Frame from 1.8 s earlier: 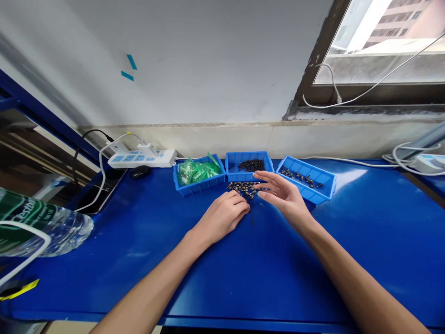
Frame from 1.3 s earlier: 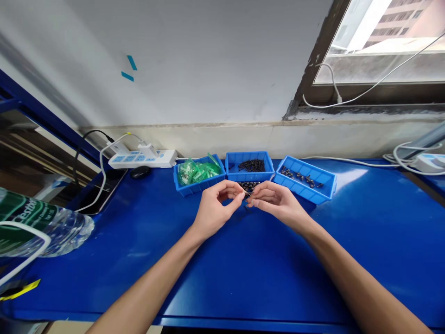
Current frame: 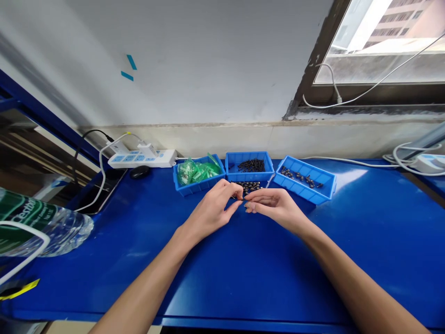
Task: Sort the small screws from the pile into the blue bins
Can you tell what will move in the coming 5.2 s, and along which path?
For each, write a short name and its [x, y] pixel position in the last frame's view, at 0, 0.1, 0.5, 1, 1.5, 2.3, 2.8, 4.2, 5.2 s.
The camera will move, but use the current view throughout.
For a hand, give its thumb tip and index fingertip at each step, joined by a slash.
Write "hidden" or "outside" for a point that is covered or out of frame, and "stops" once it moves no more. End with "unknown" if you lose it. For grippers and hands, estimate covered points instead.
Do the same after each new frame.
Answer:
small screw: [244, 199] [244, 199] [260, 189] hidden hidden hidden hidden hidden hidden
left hand: [238, 200]/[242, 200] [238, 200]/[243, 200] [241, 206]/[245, 206] [234, 209]/[238, 211] [232, 208]/[236, 210] [243, 203]/[244, 199] [244, 202]/[244, 205] [239, 204]/[239, 200] [229, 197]/[242, 185]
right hand: [246, 207]/[243, 201] [247, 205]/[244, 200] [259, 191]/[255, 181] [262, 202]/[253, 196] [261, 172]/[263, 159] [254, 197]/[250, 189] [262, 188]/[260, 170] [248, 206]/[242, 199] [263, 193]/[251, 183]

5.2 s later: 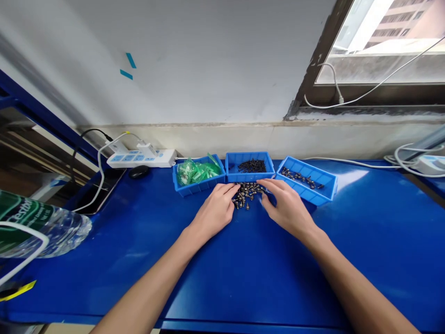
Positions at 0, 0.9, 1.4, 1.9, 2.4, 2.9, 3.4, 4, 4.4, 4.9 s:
pile of small screws: [246, 194] [240, 198] [239, 202] [243, 200] stops
small screw: hidden hidden hidden hidden hidden [234, 218] [242, 200] [284, 172] hidden hidden
left hand: [229, 198]/[242, 185] [226, 193]/[232, 181] [226, 193]/[233, 196] [232, 207]/[238, 189] [232, 209]/[243, 191] [226, 205]/[240, 194] [242, 200]/[244, 190] [237, 222]/[238, 227] [242, 202]/[243, 201] [245, 204]/[244, 194]
right hand: [264, 193]/[252, 184] [250, 199]/[237, 193] [248, 200]/[234, 195] [262, 194]/[252, 182] [264, 184]/[256, 171] [268, 187]/[257, 179] [245, 205]/[239, 203] [287, 170]/[289, 170] [258, 191]/[258, 187] [247, 202]/[247, 200]

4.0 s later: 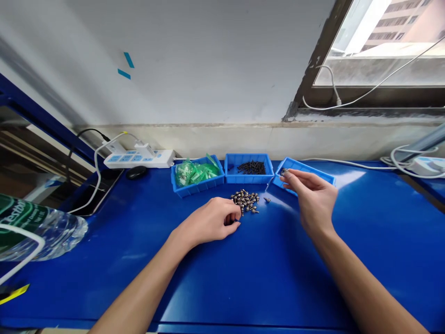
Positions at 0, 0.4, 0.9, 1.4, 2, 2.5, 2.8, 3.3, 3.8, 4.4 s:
small screw: hidden hidden hidden hidden hidden hidden hidden hidden [228, 205] [246, 200]
left hand: [236, 223]/[237, 229] [241, 203]/[242, 203] [244, 205]/[243, 195] [231, 200]/[235, 201] [227, 200]/[233, 199] [237, 194]/[229, 195] [244, 198]/[231, 197] [232, 199]/[244, 194] [224, 195]/[229, 197] [249, 201]/[235, 195]
right hand: [286, 171]/[288, 171] [257, 193]/[257, 188] [246, 204]/[246, 201] [269, 194]/[266, 189] [270, 186]/[272, 183] [262, 190]/[260, 186] [246, 207]/[242, 200] [286, 176]/[288, 163] [275, 181]/[275, 171] [246, 203]/[245, 201]

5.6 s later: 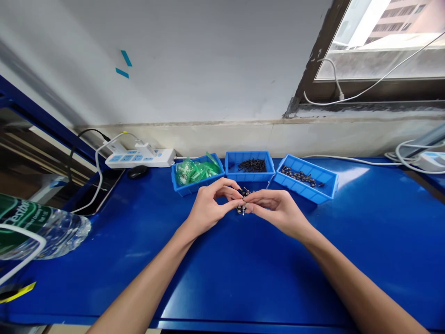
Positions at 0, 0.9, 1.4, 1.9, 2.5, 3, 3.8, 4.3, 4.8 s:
small screw: hidden [233, 201] [242, 199] [254, 190] hidden hidden hidden hidden hidden
small screw: hidden hidden hidden hidden [237, 190] [246, 199] hidden hidden hidden
small screw: hidden hidden hidden hidden hidden hidden [235, 208] [245, 199] [258, 188]
left hand: [246, 202]/[240, 191] [229, 201]/[233, 203] [241, 199]/[238, 200] [237, 197]/[243, 196] [234, 191]/[239, 191] [251, 200]/[239, 197] [233, 207]/[236, 209] [246, 201]/[234, 193] [244, 210]/[243, 206]
right hand: [245, 207]/[241, 204] [285, 174]/[289, 160] [245, 205]/[240, 200] [258, 189]/[256, 188] [266, 186]/[261, 176] [246, 203]/[244, 198] [281, 174]/[283, 166] [252, 197]/[249, 192] [258, 187]/[259, 185]

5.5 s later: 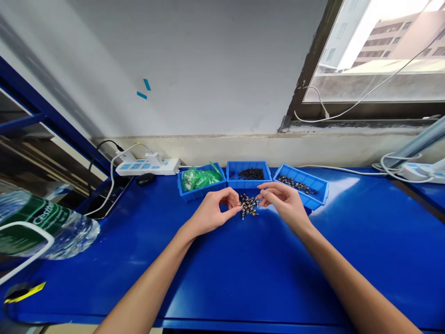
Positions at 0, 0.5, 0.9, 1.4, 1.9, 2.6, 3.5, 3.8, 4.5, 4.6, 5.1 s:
small screw: [241, 207] [250, 197] [253, 195] hidden hidden hidden hidden hidden hidden hidden hidden
small screw: hidden hidden hidden [237, 203] [247, 202] hidden hidden hidden hidden hidden hidden
small screw: hidden hidden hidden hidden hidden [238, 201] [247, 200] [249, 201] hidden hidden hidden
left hand: [242, 207]/[238, 207] [254, 199]/[238, 190] [246, 200]/[241, 199] [234, 204]/[241, 204] [250, 203]/[244, 190] [235, 200]/[240, 199] [247, 200]/[239, 195] [248, 200]/[246, 196] [233, 201]/[243, 199] [234, 200]/[242, 200] [234, 201]/[237, 203]
right hand: [259, 192]/[257, 189] [250, 200]/[250, 198] [254, 195]/[254, 193] [275, 182]/[272, 178] [246, 209]/[242, 204] [278, 178]/[286, 169] [248, 202]/[246, 200] [250, 202]/[248, 200] [277, 182]/[280, 173] [274, 183]/[277, 175] [266, 189]/[264, 185]

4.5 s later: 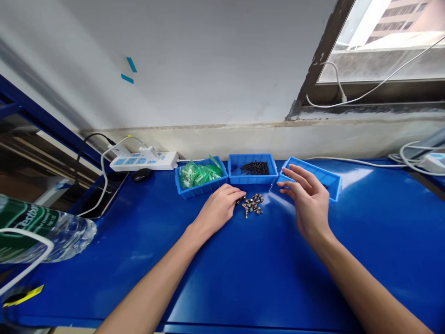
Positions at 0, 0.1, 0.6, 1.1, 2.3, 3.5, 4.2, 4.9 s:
small screw: hidden hidden [238, 200] [246, 193] hidden hidden hidden hidden
left hand: [235, 198]/[247, 195] [236, 197]/[246, 196] [237, 197]/[240, 200] [247, 195]/[246, 193] [238, 201]/[251, 199] [240, 197]/[243, 192] [249, 196]/[248, 194] [237, 202]/[246, 202]
right hand: [285, 179]/[288, 167] [281, 180]/[284, 170] [272, 187]/[270, 181] [253, 200]/[251, 193] [294, 178]/[296, 164] [266, 194]/[260, 190] [254, 199]/[254, 198] [300, 173]/[301, 165]

